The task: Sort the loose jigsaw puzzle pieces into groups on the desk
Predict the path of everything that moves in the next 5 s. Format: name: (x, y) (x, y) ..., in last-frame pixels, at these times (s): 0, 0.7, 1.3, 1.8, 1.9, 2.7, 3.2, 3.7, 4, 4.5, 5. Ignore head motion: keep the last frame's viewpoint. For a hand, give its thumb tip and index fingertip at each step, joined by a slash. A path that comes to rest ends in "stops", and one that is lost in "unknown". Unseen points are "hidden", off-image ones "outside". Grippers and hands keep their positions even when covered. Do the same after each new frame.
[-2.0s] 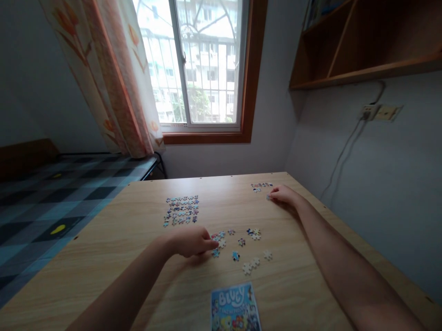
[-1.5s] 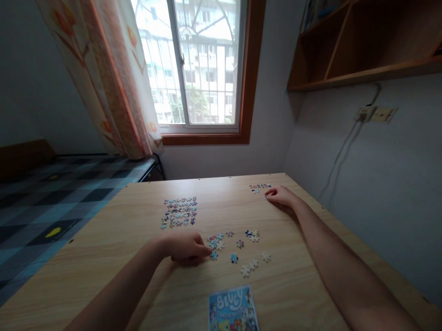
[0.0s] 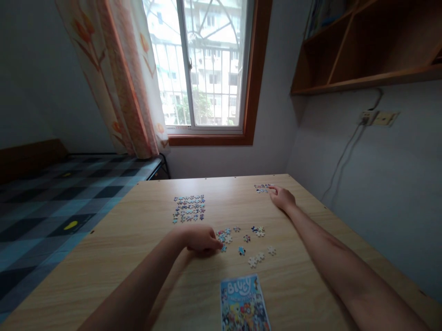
cream patterned puzzle piece: (261, 229) (261, 229) (261, 229) (263, 226) (263, 226) (274, 200) (273, 192) stops
left hand: (224, 248)/(205, 255) (219, 248)/(207, 252) (217, 253)/(205, 254) stops
right hand: (271, 193)/(270, 188) (264, 223)/(258, 219) (266, 228)/(260, 225) (268, 229)/(265, 227) (268, 229)/(267, 227) (274, 199)/(275, 198) (277, 192)/(275, 191) (276, 195)/(272, 193) (277, 194)/(273, 189) (275, 194)/(271, 191) (274, 194)/(270, 191)

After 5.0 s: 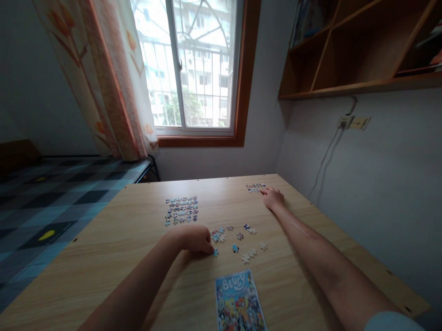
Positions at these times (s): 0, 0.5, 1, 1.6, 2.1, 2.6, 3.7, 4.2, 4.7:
pale puzzle piece: (252, 231) (252, 231) (252, 231) (252, 231) (252, 231) (252, 232) (269, 198) (268, 191) (265, 191)
right hand: (265, 194)/(261, 191) (265, 194)/(261, 191) (265, 193)/(262, 190) (257, 198)/(257, 199) (254, 236)/(253, 231) (257, 238)/(256, 234) (273, 199)/(270, 199) (271, 196)/(269, 190) (266, 196)/(266, 191)

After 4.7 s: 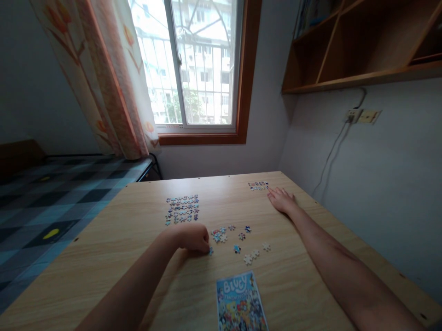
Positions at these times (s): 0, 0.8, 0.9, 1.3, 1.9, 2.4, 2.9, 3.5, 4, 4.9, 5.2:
navy and white puzzle piece: (248, 229) (248, 229) (248, 229) (248, 229) (248, 229) (248, 227) (271, 196) (271, 188) stops

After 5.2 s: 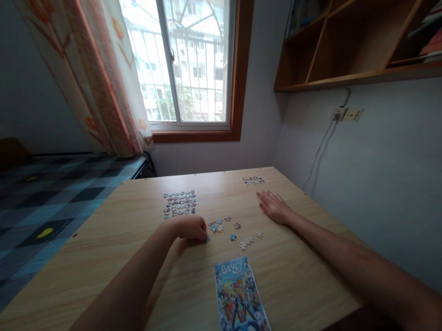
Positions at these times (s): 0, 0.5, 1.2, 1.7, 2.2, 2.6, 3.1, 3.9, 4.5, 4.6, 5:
whitish puzzle piece: (260, 235) (260, 235) (256, 194) (250, 190) stops
purple patterned puzzle piece: (228, 219) (228, 219) (228, 219) (228, 219) (228, 219) (228, 219) (228, 219) (228, 218) (258, 190) (257, 189) (254, 187)
right hand: (260, 204)/(257, 194) (262, 236)/(259, 233) (256, 194)/(255, 195) (256, 187)/(252, 185) (252, 189)/(249, 188) (251, 188)/(250, 188) (252, 188)/(250, 187) (232, 218)/(229, 217) (259, 192)/(257, 192) (259, 191)/(256, 190) (257, 189)/(254, 188)

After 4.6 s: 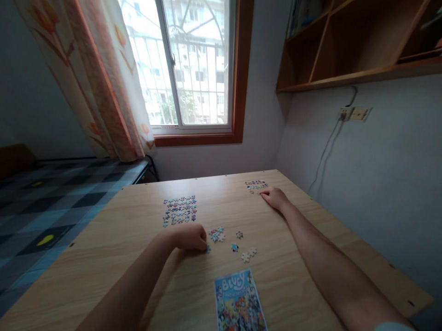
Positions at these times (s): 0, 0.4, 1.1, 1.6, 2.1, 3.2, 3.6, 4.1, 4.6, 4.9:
bright blue puzzle piece: (235, 247) (235, 247) (235, 247) (235, 247) (235, 248) (251, 211) (262, 199) (264, 195) (262, 192) (261, 192)
right hand: (262, 195)/(259, 194) (260, 194)/(257, 192) (259, 193)/(257, 192) (252, 195)/(249, 194) (237, 246)/(240, 239) (250, 211)/(257, 210) (263, 194)/(265, 195) (265, 196)/(264, 195) (263, 193)/(262, 191) (263, 192)/(262, 191)

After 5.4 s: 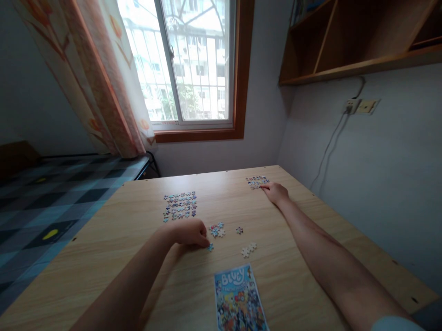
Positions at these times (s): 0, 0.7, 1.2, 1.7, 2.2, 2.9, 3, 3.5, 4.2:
multicolored puzzle piece: (214, 227) (214, 227) (214, 229) (216, 227) (247, 201) (270, 189) (267, 187) (265, 186) hidden
right hand: (262, 187)/(261, 186) (246, 197)/(242, 196) (220, 236)/(215, 231) (223, 225)/(215, 229) (246, 201)/(250, 200) (271, 189)/(268, 188) (270, 189)/(267, 188) (267, 187)/(265, 186) (260, 186)/(256, 185)

